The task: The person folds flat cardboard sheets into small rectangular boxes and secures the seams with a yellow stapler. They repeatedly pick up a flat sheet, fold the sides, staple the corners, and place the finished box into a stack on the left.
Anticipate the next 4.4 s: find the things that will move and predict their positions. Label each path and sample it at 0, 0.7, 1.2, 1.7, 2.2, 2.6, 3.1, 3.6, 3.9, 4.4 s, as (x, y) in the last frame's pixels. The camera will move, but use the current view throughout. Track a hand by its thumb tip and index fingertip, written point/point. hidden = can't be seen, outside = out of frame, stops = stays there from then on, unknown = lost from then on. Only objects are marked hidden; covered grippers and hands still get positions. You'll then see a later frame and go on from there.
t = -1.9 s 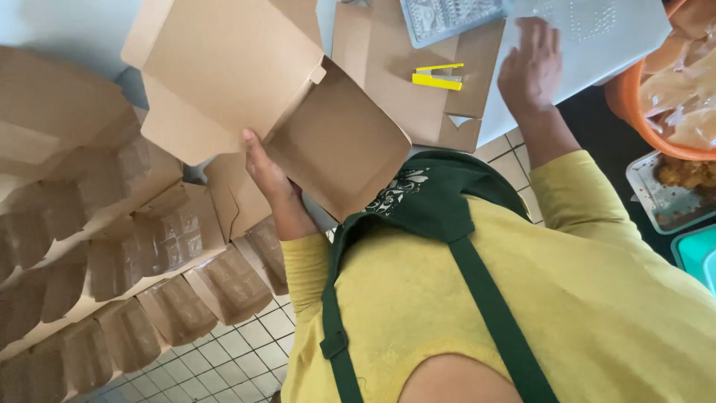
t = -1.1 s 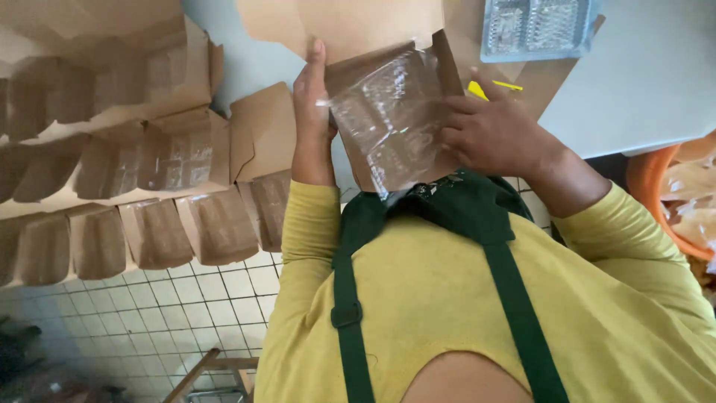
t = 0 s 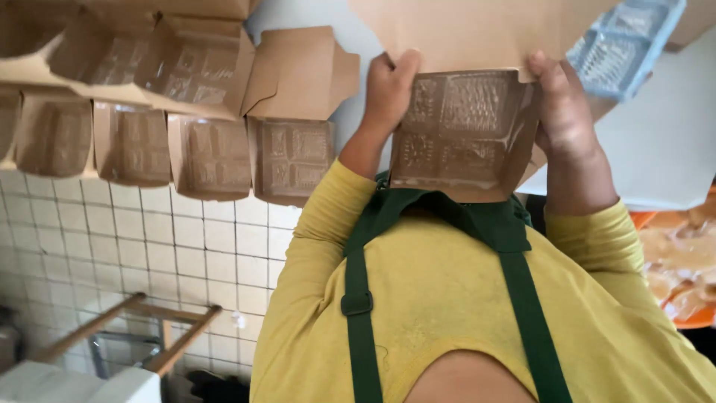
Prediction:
brown cardboard box: (464, 114) (374, 80) (338, 66) (268, 62) stops
clear plastic compartment tray: (459, 129) (369, 92) (334, 77) (268, 78) stops
stack of clear plastic trays: (624, 45) (624, 45) (624, 45) (610, 61) (660, 112) (665, 128) stops
yellow stapler: (543, 105) (543, 105) (543, 105) (543, 105) (543, 105) (523, 90) (570, 133) (562, 132) (555, 131) (538, 129)
brown cardboard box: hidden hidden hidden hidden (511, 72) (501, 61) (496, 39) (516, 47) (504, 50) (512, 68)
stack of flat cardboard sheets: (591, 91) (591, 91) (591, 91) (591, 91) (529, 72) (516, 67) (447, 10) stops
left hand: (404, 50)/(409, 60) (319, 197)/(297, 196) (323, 192)/(303, 187) (337, 145)/(333, 137) (447, 136)/(457, 127) (439, 132)/(455, 123) (426, 79)/(430, 79) (417, 61)/(418, 56) (396, 95)/(401, 88) (418, 73)/(412, 76)

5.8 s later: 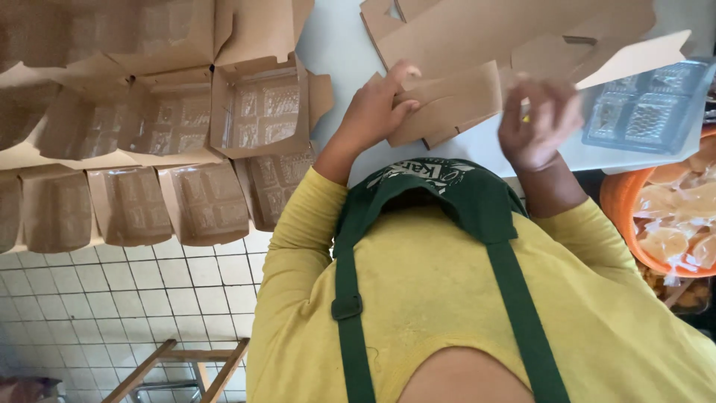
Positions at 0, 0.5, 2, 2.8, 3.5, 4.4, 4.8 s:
yellow stapler: (526, 111) hidden (538, 126) (498, 72) (469, 83) (535, 72) (535, 72)
brown cardboard box: (481, 67) (482, 75) (448, 87) (437, 94) (442, 92) (454, 68) (451, 64)
left hand: (418, 104)/(416, 75) (417, 115)/(450, 109) (414, 135)/(451, 89) (439, 145)/(472, 120) (448, 133)/(444, 134) (380, 101)/(377, 114) (366, 88)/(359, 77)
right hand: (522, 88)/(523, 78) (509, 96)/(510, 94) (522, 145)/(545, 113) (470, 73)/(479, 82) (447, 84)/(450, 97) (512, 100)/(511, 42) (474, 111)/(474, 87)

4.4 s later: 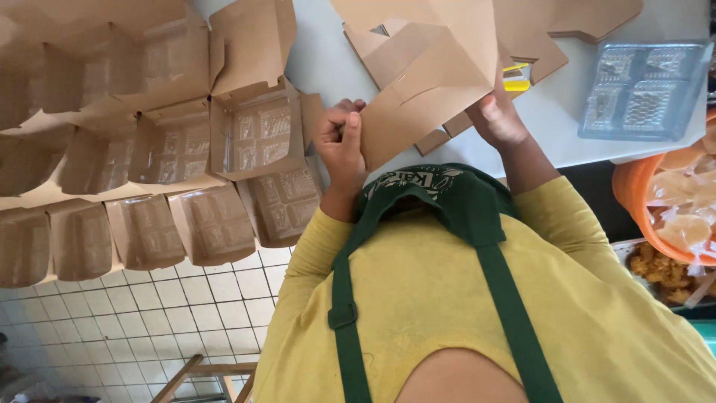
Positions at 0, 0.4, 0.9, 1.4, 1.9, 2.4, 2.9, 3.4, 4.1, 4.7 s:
yellow stapler: (515, 78) (515, 78) (515, 78) (515, 78) (515, 78) (515, 78) (515, 78) (491, 72) (497, 56) (458, 84)
brown cardboard box: (425, 73) (422, 70) (421, 90) (415, 89) (420, 87) (424, 96) (433, 94) (438, 93) (428, 86) (426, 89)
left hand: (355, 114)/(355, 126) (346, 102)/(339, 92) (385, 98)/(363, 76) (397, 101)/(388, 92) (401, 104)/(401, 91) (409, 111)/(413, 106) (422, 122)/(422, 121) (430, 124)/(435, 99) (452, 125)/(463, 104) (433, 123)/(437, 106)
right hand: (486, 97)/(482, 39) (451, 111)/(450, 88) (435, 120)/(428, 101) (411, 135)/(418, 111) (418, 109)/(413, 102) (461, 118)/(467, 96) (465, 107)/(472, 103) (484, 81)/(483, 58) (478, 53)/(480, 63) (447, 81)/(453, 83)

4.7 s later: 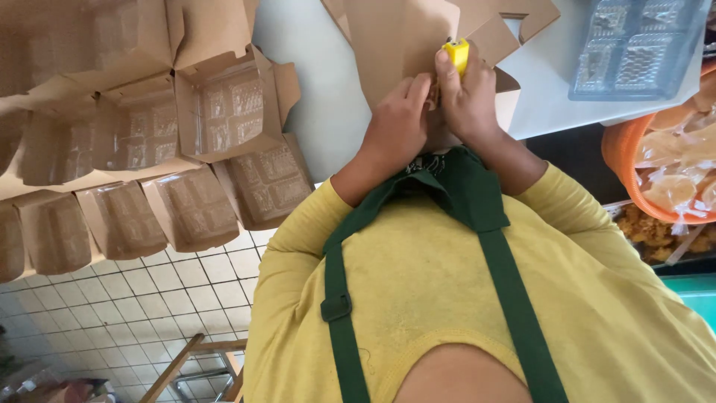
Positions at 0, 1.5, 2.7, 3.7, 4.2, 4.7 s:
stack of clear plastic trays: (635, 46) (635, 46) (635, 46) (354, 63) (287, 140) (185, 257)
yellow stapler: (454, 58) hidden (442, 76) stops
brown cardboard box: (420, 65) (403, 87) (182, 16) stops
clear plastic compartment tray: hidden hidden hidden hidden (301, 142) (252, 94)
left hand: (427, 101)/(431, 82) (352, 40)/(358, 44) (306, 170)/(292, 158) (361, 107)/(365, 84) (325, 159)/(315, 131) (249, 277)/(252, 237)
right hand: (442, 54)/(448, 56) outside outside (394, 146)/(383, 130) (376, 119)/(372, 125) (249, 30)/(258, 31)

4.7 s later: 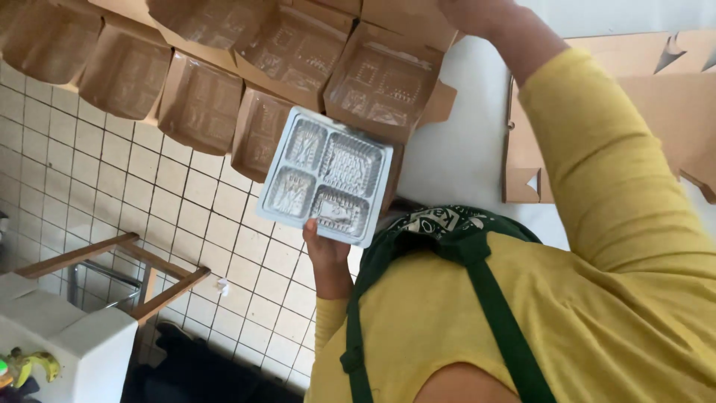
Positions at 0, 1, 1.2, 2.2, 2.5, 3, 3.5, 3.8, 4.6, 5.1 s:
stack of clear plastic trays: (326, 176) outside stops
yellow stapler: (657, 152) (657, 152) (651, 146) (653, 200) (654, 214) stops
clear plastic compartment tray: (480, 65) outside stops
brown cardboard box: (649, 106) (589, 91) (589, 97) (679, 117) (689, 114) (695, 111) (688, 119) (659, 119) (662, 124) (641, 122)
stack of flat cardboard sheets: (649, 112) (579, 97) (574, 102) (613, 183) stops
left hand: (312, 222)/(325, 185) (487, 171)/(502, 156) (482, 176)/(499, 156) (561, 84)/(545, 90) (548, 81)/(553, 83) (589, 115)/(591, 114) (540, 105)/(531, 103) (580, 105)/(558, 98) (563, 124)/(562, 107) (537, 124)/(569, 122)
right hand: outside/(442, 6) (639, 203)/(696, 206) (569, 155)/(597, 123) (648, 128)/(687, 103) (609, 159)/(618, 145) (598, 143)/(658, 109) (572, 149)/(587, 115) (559, 161)/(592, 130) (593, 139)/(600, 131) (663, 136)/(678, 127)

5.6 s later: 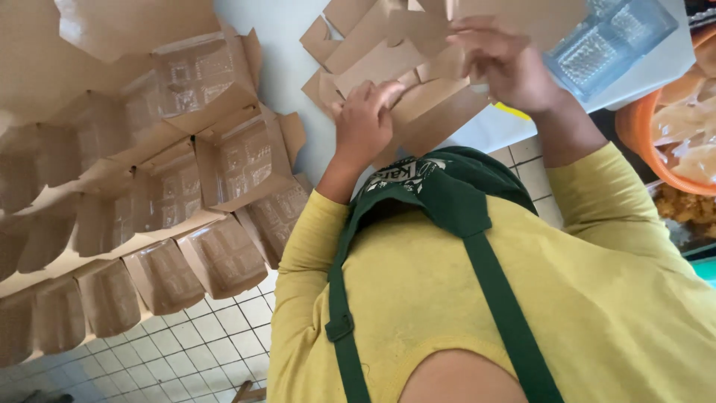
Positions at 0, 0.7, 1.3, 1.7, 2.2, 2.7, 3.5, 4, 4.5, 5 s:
yellow stapler: (512, 110) (543, 86) (447, 44) (422, 74) (521, 64) (464, 83) stops
brown cardboard box: (414, 69) (413, 74) (398, 81) (399, 87) (409, 81) (428, 66) (392, 91) (386, 96) (394, 92) (401, 89)
left hand: (386, 113)/(405, 92) (399, 108)/(414, 66) (414, 118)/(416, 98) (416, 122)/(413, 123) (390, 117)/(387, 114) (359, 134)/(362, 129) (350, 104)/(329, 87) (369, 103)/(355, 101) (388, 106)/(375, 109) (395, 121)/(401, 106)
right hand: (489, 67)/(455, 47) (530, 84)/(529, 73) (428, 39)/(440, 51) (406, 71)/(416, 91) (516, 63)/(532, 36) (471, 85)/(448, 41) (406, 124)/(388, 103) (389, 130)/(389, 125) (389, 129)/(389, 123) (435, 94)/(439, 75)

